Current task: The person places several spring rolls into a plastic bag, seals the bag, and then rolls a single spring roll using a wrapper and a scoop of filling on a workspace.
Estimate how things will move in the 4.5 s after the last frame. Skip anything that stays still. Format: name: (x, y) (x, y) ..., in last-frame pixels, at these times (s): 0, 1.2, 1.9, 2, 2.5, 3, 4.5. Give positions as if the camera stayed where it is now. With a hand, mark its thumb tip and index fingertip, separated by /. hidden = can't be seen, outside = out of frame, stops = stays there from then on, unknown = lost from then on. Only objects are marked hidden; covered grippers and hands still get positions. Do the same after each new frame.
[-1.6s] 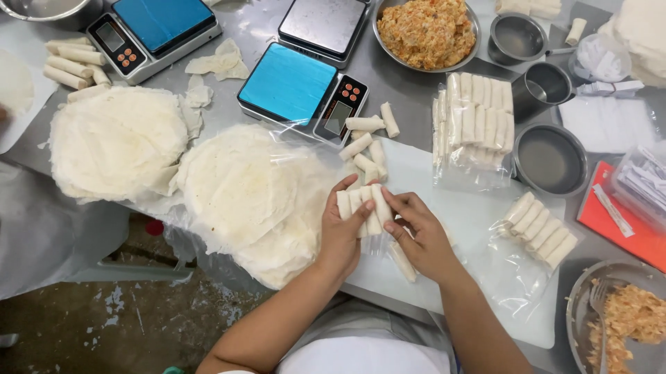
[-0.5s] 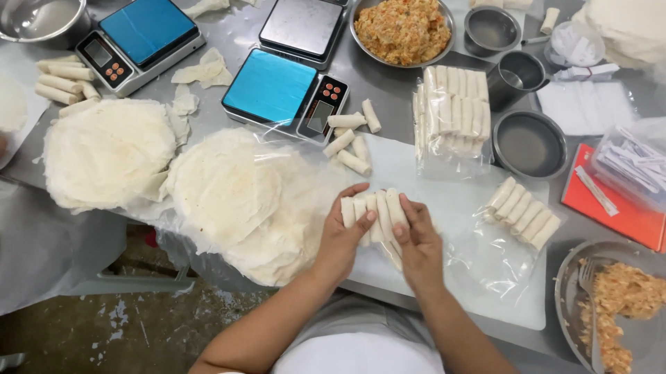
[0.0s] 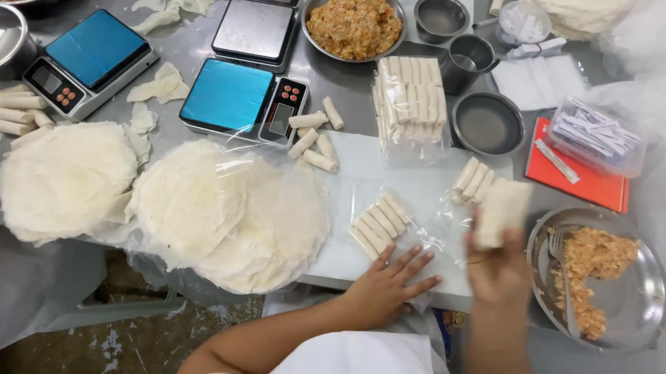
bunch of spring rolls: (503, 213) (564, 255) (511, 246) (496, 245) (472, 265) (429, 306) (415, 242)
filled bag of spring rolls: (379, 226) (419, 63) (418, 84) stops
clear plastic bag: hidden (365, 216) (366, 210) (363, 212) (360, 213) (386, 226) (421, 248)
left hand: (418, 315)/(438, 280) outside/(437, 12) (373, 224)/(369, 202) (368, 219)/(372, 201) (382, 229)/(373, 206) (379, 248)/(398, 246) (420, 316)/(458, 295)
right hand: (504, 233)/(504, 205) (567, 272)/(564, 239) (508, 262)/(519, 231) (494, 264)/(505, 230) (471, 281)/(487, 238) (445, 329)/(423, 263) (421, 248)/(436, 223)

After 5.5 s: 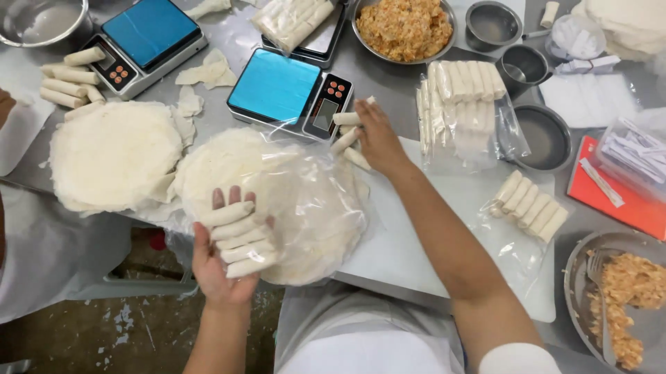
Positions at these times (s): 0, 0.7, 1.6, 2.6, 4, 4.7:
bunch of spring rolls: (240, 240) (367, 249) (408, 273) (421, 76) (384, 112) (384, 112)
clear plastic bag: (291, 223) (400, 244) (431, 273) (426, 101) (389, 131) (389, 131)
single spring roll: (350, 118) (418, 224) (412, 243) hidden hidden hidden
bunch of spring rolls: (352, 145) (352, 145) (352, 145) (376, 126) (389, 153) (406, 209)
left hand: (201, 222)/(219, 190) (334, 218)/(362, 200) (392, 229)/(424, 227) (379, 155)/(388, 140) (381, 146)/(374, 136) (409, 201)/(412, 188)
right hand: (358, 129)/(356, 104) (426, 237)/(421, 214) (436, 268)/(440, 253) (447, 118)/(443, 102) (417, 160)/(417, 150) (431, 218)/(433, 194)

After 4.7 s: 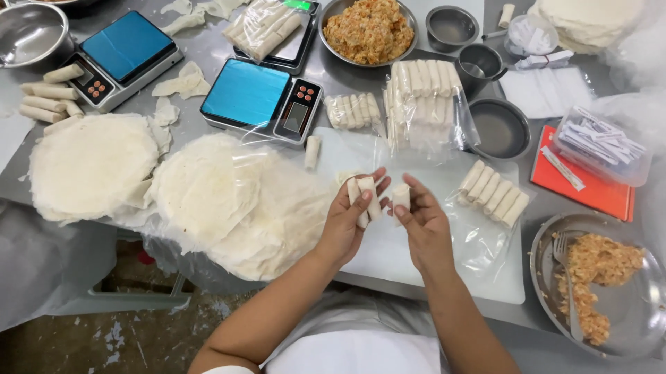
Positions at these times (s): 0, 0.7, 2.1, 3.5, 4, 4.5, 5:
bunch of spring rolls: (373, 199) (311, 203) (336, 212) (453, 263) (451, 267) (426, 304) (446, 297)
clear plastic bag: hidden hidden hidden (384, 232) (381, 212) (407, 235) (427, 224)
left hand: (372, 190)/(375, 179) (326, 198)/(318, 181) (336, 205)/(333, 189) (365, 278)/(390, 255) (390, 241)/(392, 235) (385, 266)/(408, 249) (424, 264)/(437, 246)
right hand: (395, 206)/(397, 184) (354, 192)/(364, 175) (365, 207)/(369, 189) (450, 283)/(470, 238) (448, 286)/(468, 243) (434, 328)/(424, 269) (452, 327)/(448, 263)

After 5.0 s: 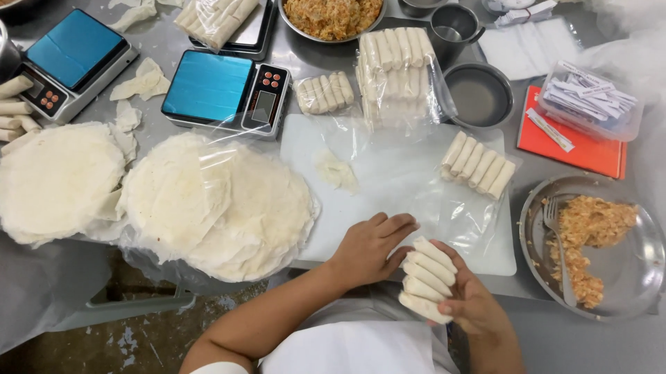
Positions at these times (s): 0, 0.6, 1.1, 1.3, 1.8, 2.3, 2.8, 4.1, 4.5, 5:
bunch of spring rolls: (428, 279) (451, 296) (459, 248) (454, 250) (439, 241) (426, 238) (421, 235) (410, 213) (409, 196) (413, 205)
clear plastic bag: (406, 206) (430, 203) (414, 198) (412, 194) (408, 193) (404, 195) (418, 195) (400, 186) (419, 220) (425, 227)
left hand: (406, 247)/(417, 228) (409, 231)/(449, 225) (417, 257)/(447, 219) (422, 265)/(453, 227) (421, 274)/(450, 250) (427, 275)/(467, 247) (418, 272)/(460, 252) (415, 268)/(443, 253) (420, 307)/(453, 299) (386, 210)/(390, 186)
right hand: (436, 309)/(431, 243) (466, 322)/(459, 253) (439, 264)/(481, 235) (435, 265)/(462, 229) (442, 262)/(463, 234) (432, 269)/(463, 232) (437, 258)/(443, 236) (417, 243)/(436, 203) (399, 220)/(448, 188) (423, 234)/(445, 196)

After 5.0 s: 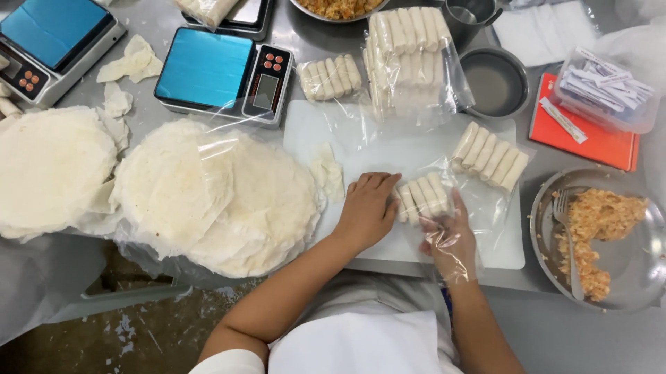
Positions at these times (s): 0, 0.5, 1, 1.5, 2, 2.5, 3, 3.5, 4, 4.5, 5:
bunch of spring rolls: (421, 197) (411, 195) (411, 195) (411, 195) (411, 195) (411, 195) (411, 195) (367, 95) (320, 92) stops
clear plastic bag: (434, 220) (434, 217) (427, 216) (418, 220) (418, 220) (418, 220) (418, 220) (371, 121) (330, 123) stops
filled bag of spring rolls: (487, 168) (487, 168) (487, 168) (473, 163) (485, 163) (339, 113) (323, 105) stops
empty clear plastic bag: (229, 154) (229, 154) (229, 154) (229, 154) (229, 154) (226, 147) (267, 154) (329, 143) hidden hidden hidden
left hand: (394, 203)/(398, 177) (396, 194)/(398, 172) (396, 194)/(402, 171) (375, 201)/(376, 171) (325, 92)/(329, 58) (235, 118)/(220, 111) (267, 158)/(261, 137) (326, 117)/(319, 107) (226, 180)/(222, 170) (106, 189)/(104, 176) (268, 218)/(256, 198)
right hand: (430, 226)/(454, 188) (421, 230)/(442, 191) (494, 295)/(473, 272) (463, 150)/(516, 147) (479, 152)/(520, 142) (357, 100)/(375, 79) (412, 186)/(448, 161) (413, 101)/(405, 100) (337, 139)/(346, 131) (295, 213)/(303, 191) (382, 107)/(394, 118)

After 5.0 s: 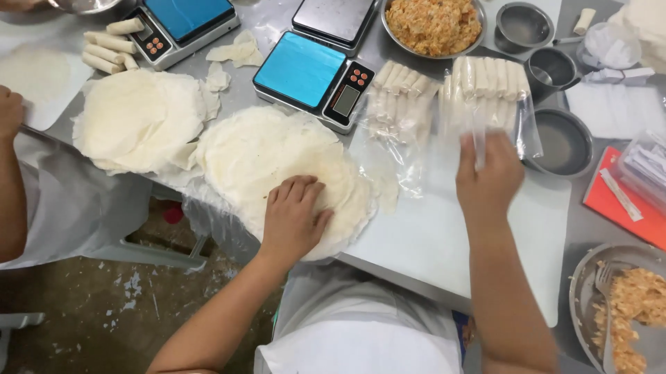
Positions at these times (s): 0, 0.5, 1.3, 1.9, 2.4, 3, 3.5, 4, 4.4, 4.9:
thin round spring roll wrapper: (304, 187) (308, 190) (343, 198) (488, 233) (472, 239) stops
left hand: (327, 212)/(322, 191) (325, 208)/(325, 191) (337, 190)/(339, 191) (439, 249)/(466, 238) (440, 277)/(451, 261) (443, 274)/(449, 236) (448, 286)/(448, 242) (447, 279)/(446, 243) (431, 256)/(434, 229) (428, 259)/(434, 230)
right hand: (460, 138)/(467, 151) (350, 191)/(364, 193) (364, 192)/(368, 182) (530, 229)/(537, 225) (555, 162)/(556, 151) (486, 248)/(510, 212) (461, 248)/(490, 212) (448, 229)/(465, 192) (427, 243)/(440, 202) (444, 232)/(460, 191)

